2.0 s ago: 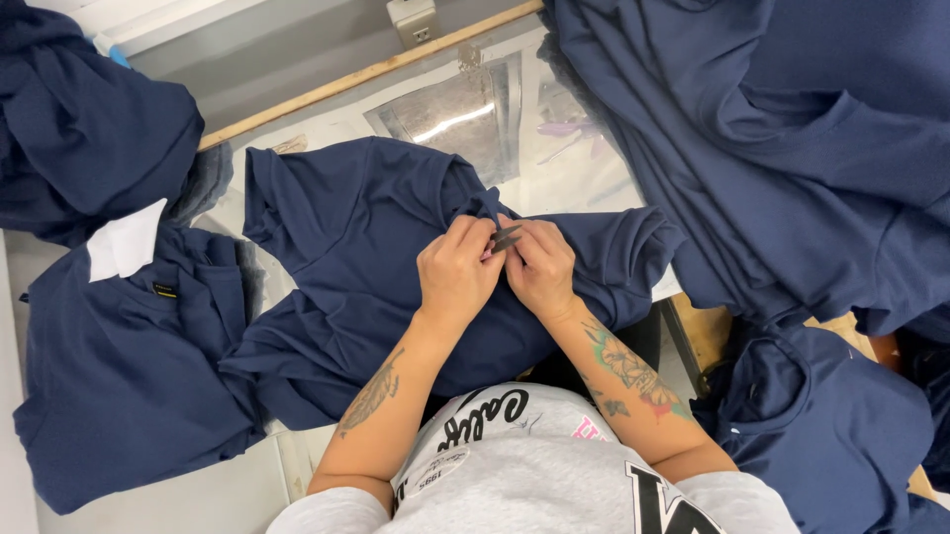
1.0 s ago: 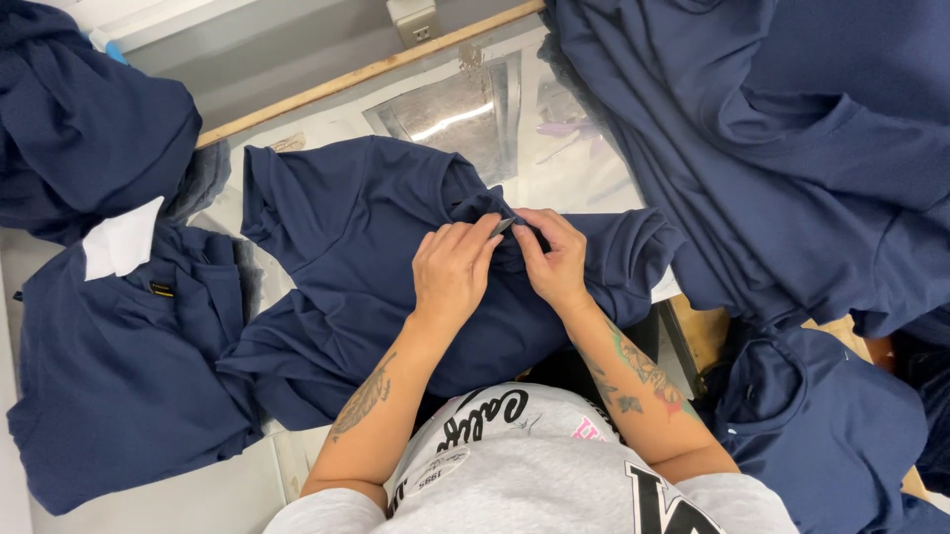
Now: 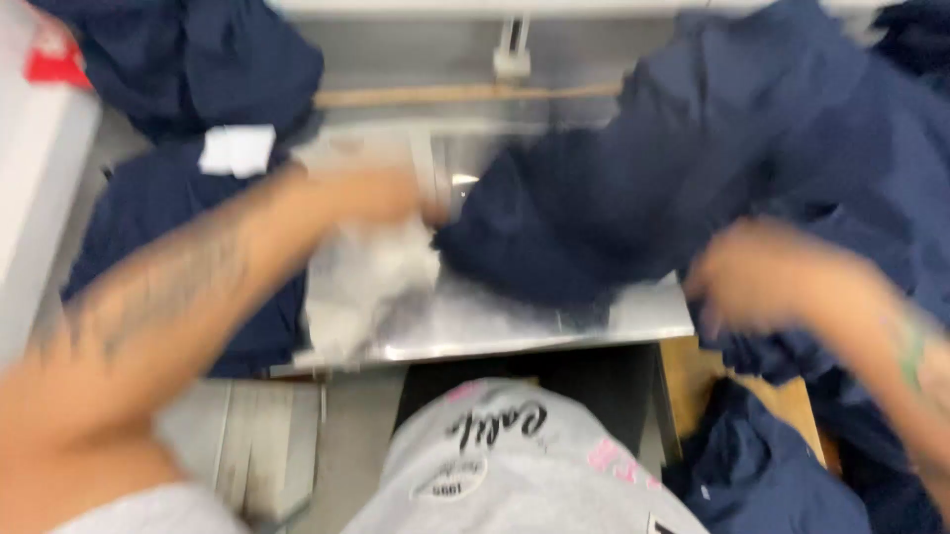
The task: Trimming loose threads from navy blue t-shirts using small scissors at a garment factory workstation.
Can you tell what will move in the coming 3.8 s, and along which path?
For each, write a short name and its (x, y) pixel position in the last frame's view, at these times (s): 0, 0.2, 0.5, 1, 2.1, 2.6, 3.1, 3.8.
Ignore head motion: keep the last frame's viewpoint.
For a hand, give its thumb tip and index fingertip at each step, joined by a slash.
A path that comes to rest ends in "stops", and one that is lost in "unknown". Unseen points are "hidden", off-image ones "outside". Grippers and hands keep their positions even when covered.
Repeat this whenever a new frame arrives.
navy blue t-shirt: (594, 200) (630, 282) (525, 231) (520, 257) (490, 257) (493, 263) (492, 270) (469, 260)
small black thread snips: hidden hidden hidden (462, 207) (529, 155) (531, 156) (530, 171) (519, 223)
left hand: (408, 187)/(402, 190) (398, 213)/(424, 197) (412, 45)/(398, 18) (449, 208)/(465, 202) (551, 166)/(553, 169) (556, 173)/(560, 176) (553, 182)/(555, 166) (541, 222)/(544, 216)
right hand: (734, 265)/(748, 268) (810, 426)/(774, 438) (686, 106)/(733, 51) (618, 228)/(634, 225) (593, 196)/(580, 203) (590, 203)/(564, 209) (577, 217)/(557, 220) (556, 221)/(549, 224)

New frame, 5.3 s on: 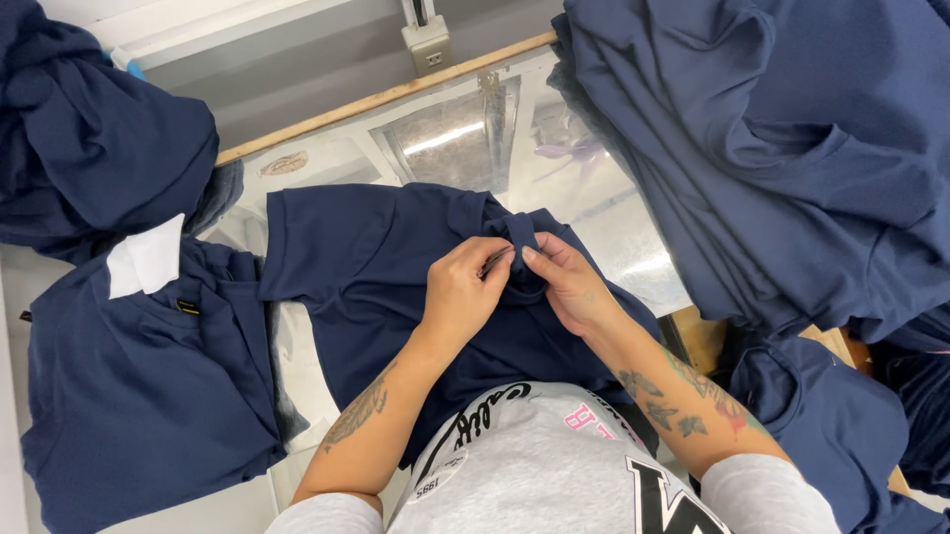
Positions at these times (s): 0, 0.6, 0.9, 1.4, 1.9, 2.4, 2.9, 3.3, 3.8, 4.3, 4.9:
small black thread snips: (491, 263) (489, 261) (485, 263) (492, 260) (502, 263) (462, 248) (495, 254) (502, 250) (523, 247) (528, 247) (516, 248)
left hand: (507, 253)/(510, 249) (501, 254)/(507, 253) (507, 253)/(511, 250) (513, 250)/(512, 242) (506, 251)/(514, 249) (508, 259)/(511, 253) (521, 242)/(528, 223) (519, 248)/(522, 233) (520, 257)/(525, 236) (523, 255)/(529, 239) (505, 254)/(517, 239)

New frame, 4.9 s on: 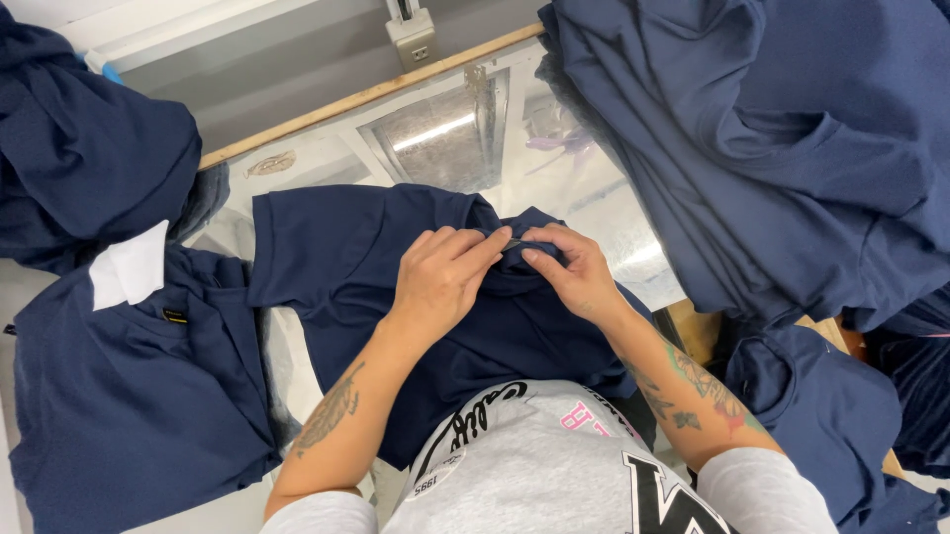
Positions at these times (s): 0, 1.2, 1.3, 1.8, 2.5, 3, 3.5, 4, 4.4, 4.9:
small black thread snips: (509, 246) (509, 260) (509, 261) (509, 264) (492, 239) (494, 268) (515, 269) (492, 258) (511, 265) (476, 250)
left hand: (498, 253)/(510, 236) (497, 265)/(511, 254) (497, 265)/(511, 255) (497, 268)/(510, 257) (498, 256)/(507, 222) (507, 252)/(509, 249) (504, 251)/(510, 248) (501, 248)/(508, 244) (504, 244)/(508, 245) (496, 239)/(501, 234)
right hand: (525, 252)/(520, 242) (516, 269)/(506, 258) (516, 270)/(507, 259) (518, 272)/(509, 263) (522, 260)/(514, 249) (517, 258)/(513, 244) (520, 253)/(518, 243) (520, 249)/(517, 239) stops

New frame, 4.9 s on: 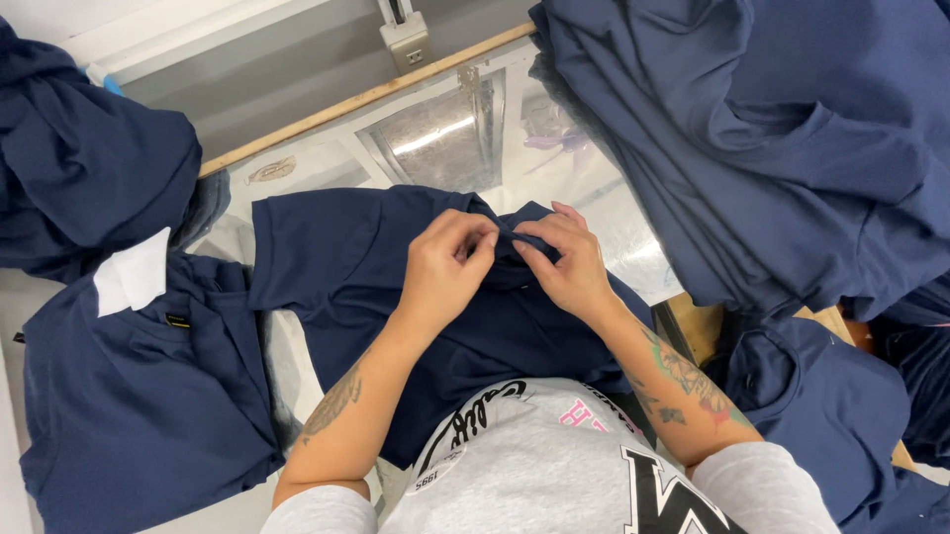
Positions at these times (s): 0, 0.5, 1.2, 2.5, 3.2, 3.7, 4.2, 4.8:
small black thread snips: (469, 248) (504, 258) (484, 237) (496, 251) (495, 252) (498, 248) (499, 247) (496, 270)
left hand: (489, 236)/(492, 231) (497, 242)/(503, 241) (508, 254)/(501, 215) (491, 257)/(497, 241) (487, 258)/(497, 242) (494, 257)/(497, 239) (496, 256)/(497, 239) (506, 245)/(512, 242)
right hand: (516, 243)/(513, 232) (514, 247)/(512, 236) (514, 240)/(512, 227) (509, 254)/(501, 242) (506, 255)/(499, 244) (506, 254)/(502, 241) (509, 252)/(503, 239) (501, 257)/(500, 236)

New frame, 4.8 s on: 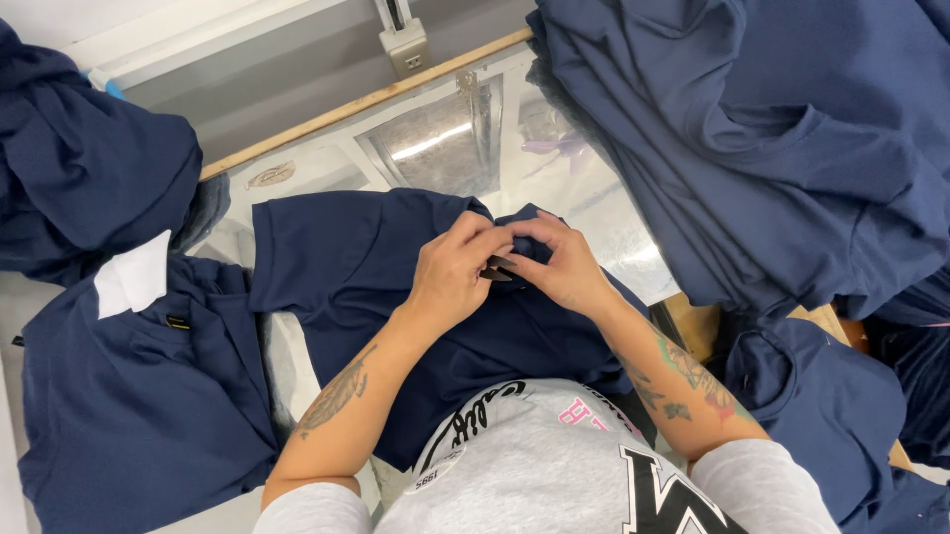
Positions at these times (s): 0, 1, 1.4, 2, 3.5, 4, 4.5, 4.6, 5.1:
small black thread snips: (494, 270) (471, 253) (473, 260) (477, 265) (479, 265) (486, 264) (476, 265) (479, 265) (486, 259)
left hand: (504, 245)/(510, 242) (484, 246)/(479, 238) (484, 246)/(495, 238) (487, 249)/(510, 236) (499, 250)/(503, 246) stops
right hand: (499, 257)/(498, 236) (522, 248)/(521, 259) (531, 235)/(512, 231) (537, 238)/(521, 239) (525, 233)/(523, 241) (515, 233)/(515, 242) (526, 232)/(526, 240) (525, 231)/(526, 239) (522, 230)/(518, 239)

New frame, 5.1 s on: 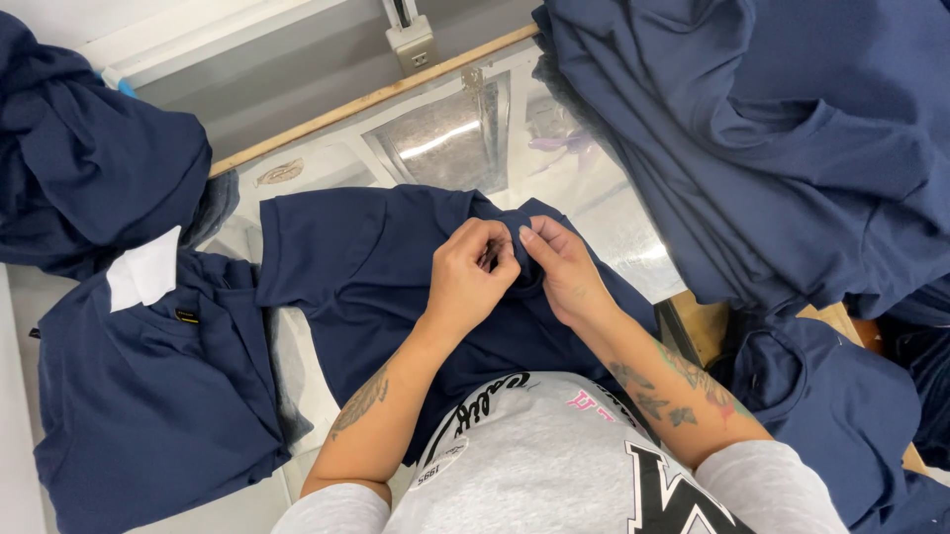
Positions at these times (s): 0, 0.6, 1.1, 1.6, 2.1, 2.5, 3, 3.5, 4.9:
left hand: (503, 243)/(506, 244) (506, 249)/(508, 248) (509, 240)/(511, 236) (504, 249)/(505, 249) (507, 252)/(509, 252) (504, 241)/(505, 237) (504, 245)/(507, 245) (502, 254)/(504, 254) (512, 255)/(515, 268)

